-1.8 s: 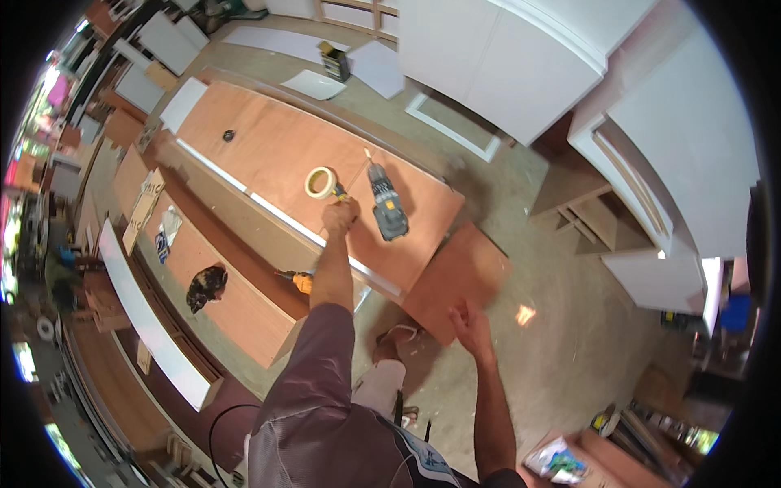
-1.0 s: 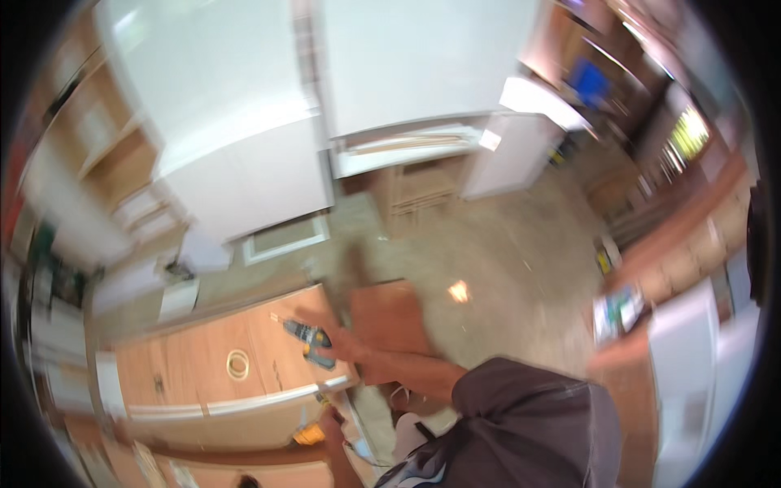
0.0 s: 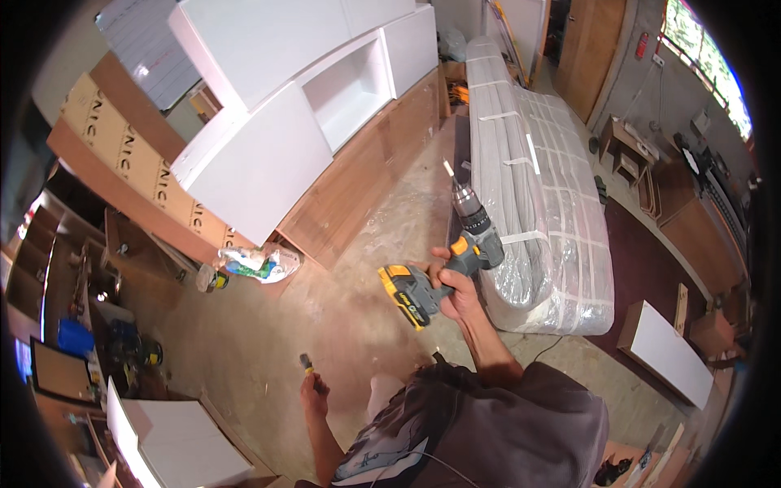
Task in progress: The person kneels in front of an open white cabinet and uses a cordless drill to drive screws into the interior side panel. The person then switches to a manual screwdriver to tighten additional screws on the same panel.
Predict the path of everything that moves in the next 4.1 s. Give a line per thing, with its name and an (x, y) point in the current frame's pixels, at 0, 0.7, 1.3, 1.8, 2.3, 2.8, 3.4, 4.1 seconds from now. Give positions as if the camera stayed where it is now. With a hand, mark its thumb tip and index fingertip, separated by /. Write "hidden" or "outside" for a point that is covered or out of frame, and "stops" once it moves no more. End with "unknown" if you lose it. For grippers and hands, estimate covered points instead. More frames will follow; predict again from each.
grey and yellow cordless drill: (470, 244) (393, 218) (445, 152) (450, 149) (444, 150) (424, 145) (386, 123) (371, 119)
stubby yellow and black screwdriver: (306, 364) (325, 172) (361, 115) (365, 103) stops
left hand: (309, 373)/(316, 377) (330, 190)/(332, 194) (361, 129)/(362, 134) (358, 116)/(357, 120) (364, 146)/(363, 147) (363, 154)/(364, 158) (330, 132)/(327, 127) (340, 122)/(335, 121)
right hand: (441, 274)/(433, 251) (375, 198)/(382, 193) (428, 119)/(430, 117) (436, 112)/(437, 113) (428, 119)/(431, 121) (408, 121)/(412, 122) (381, 105)/(378, 106) (376, 112)/(366, 117)

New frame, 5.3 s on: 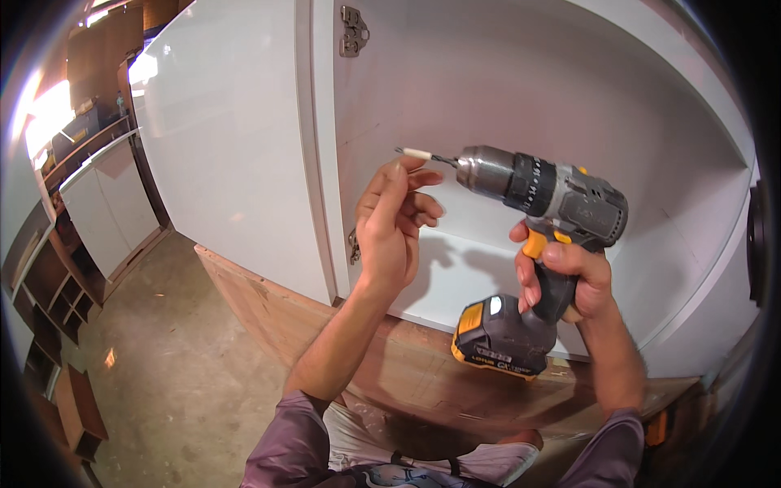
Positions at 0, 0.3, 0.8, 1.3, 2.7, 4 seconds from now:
grey and yellow cordless drill: (553, 213) (519, 184) (507, 159) (502, 176) (500, 177) (506, 169)
left hand: (390, 168)/(417, 160) (443, 154)/(450, 130) (452, 165)/(444, 120) (438, 177)/(434, 119) (437, 174)/(433, 119) (442, 171)/(437, 117)
right hand: (553, 247)/(515, 231) (514, 225)/(484, 201) (508, 208)/(489, 181) (514, 223)/(491, 187) (507, 215)/(496, 199) (511, 229)/(494, 211)

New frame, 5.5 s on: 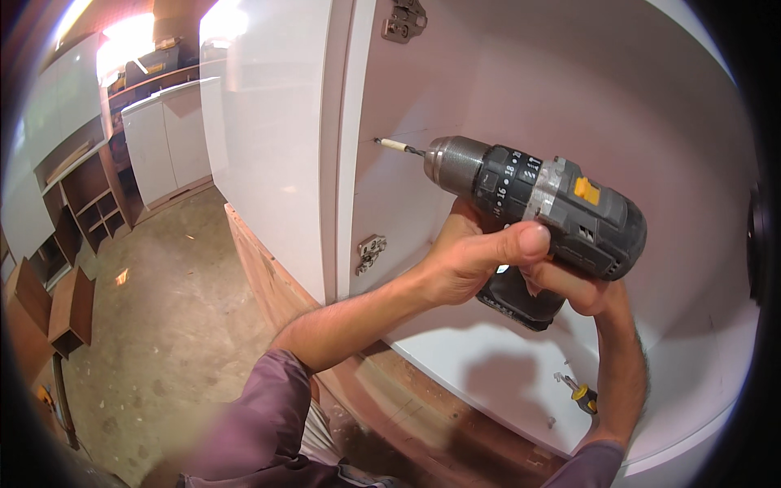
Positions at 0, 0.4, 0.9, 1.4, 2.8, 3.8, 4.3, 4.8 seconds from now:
grey and yellow cordless drill: (543, 205) (540, 206) (542, 210) (540, 223) (541, 219) (539, 204) (535, 197) (533, 197)
left hand: (537, 229)/(547, 205) (541, 222)/(550, 201) (539, 229)/(547, 200) (487, 212)/(539, 182) (493, 205)/(531, 183) (491, 181)/(529, 193) (490, 182)/(528, 211) (485, 176)/(526, 214)
right hand: (528, 270)/(523, 250) (524, 268)/(521, 247) (525, 273)/(521, 249) (520, 282)/(523, 260) (522, 284)/(514, 260) (526, 270)/(522, 248) (528, 264)/(522, 236) (527, 264)/(517, 235)

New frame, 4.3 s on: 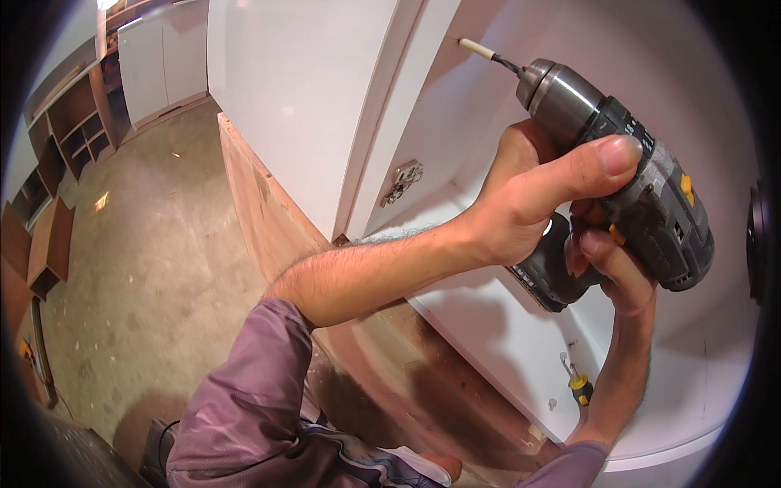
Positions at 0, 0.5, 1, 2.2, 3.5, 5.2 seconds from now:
left hand: (623, 140)/(620, 184) (624, 132)/(619, 186) (612, 121)/(618, 163) (620, 165)/(618, 165) (605, 154)/(611, 157) (610, 168)/(615, 168)
right hand: (589, 239)/(580, 206) (588, 238)/(577, 203) (582, 238)/(572, 207) (580, 252)/(571, 217) (577, 246)/(574, 219) (577, 254)/(577, 239)

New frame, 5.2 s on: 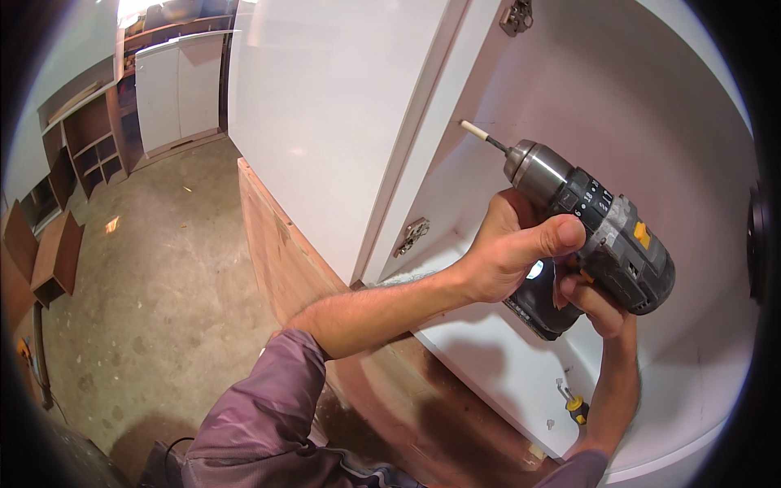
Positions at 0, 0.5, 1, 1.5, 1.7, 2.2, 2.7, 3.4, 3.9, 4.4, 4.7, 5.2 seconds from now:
grey and yellow cordless drill: (592, 224) (595, 222) (599, 227) (593, 223) (599, 225) (603, 227) (596, 246) (584, 231) (593, 217) (593, 220) (583, 220) (585, 217)
left hand: (575, 219)/(589, 213) (578, 219)/(589, 216) (581, 215)/(591, 214) (578, 216)/(588, 216) (588, 220)/(596, 213) (589, 232)/(592, 205) (422, 184)/(419, 171) (405, 193)/(383, 126) (445, 252)/(449, 224) (554, 192)/(569, 199) (538, 191)/(558, 198) (534, 186)/(566, 201)
right hand: (563, 287)/(562, 274) (568, 288)/(565, 259) (569, 290)/(563, 259) (564, 285)/(564, 269) (575, 284)/(576, 262) (586, 286)/(586, 257) (582, 292)/(589, 242) (582, 295)/(588, 249) (572, 269)/(581, 238) (574, 256)/(579, 234) (564, 257)/(573, 236) (554, 266)/(564, 244)

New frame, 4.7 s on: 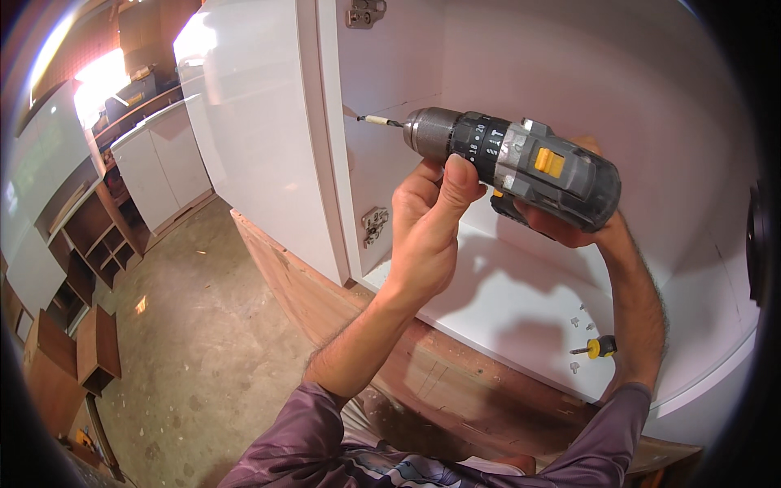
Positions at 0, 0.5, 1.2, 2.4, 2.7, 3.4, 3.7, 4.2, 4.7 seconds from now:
left hand: (444, 157)/(483, 153) (438, 153)/(490, 153) (432, 153)/(489, 151) (434, 148)/(491, 156) (436, 149)/(493, 155) (431, 155)/(488, 154) (426, 148)/(482, 159) (428, 155)/(484, 154) (440, 151)/(492, 152)
right hand: (522, 205)/(520, 181) (517, 216)/(517, 192) (515, 220)/(512, 197) (515, 218)/(511, 196) (517, 214)/(513, 193) (511, 218)/(508, 190) (507, 220)/(501, 190) (508, 222)/(505, 192) (521, 213)/(517, 186)

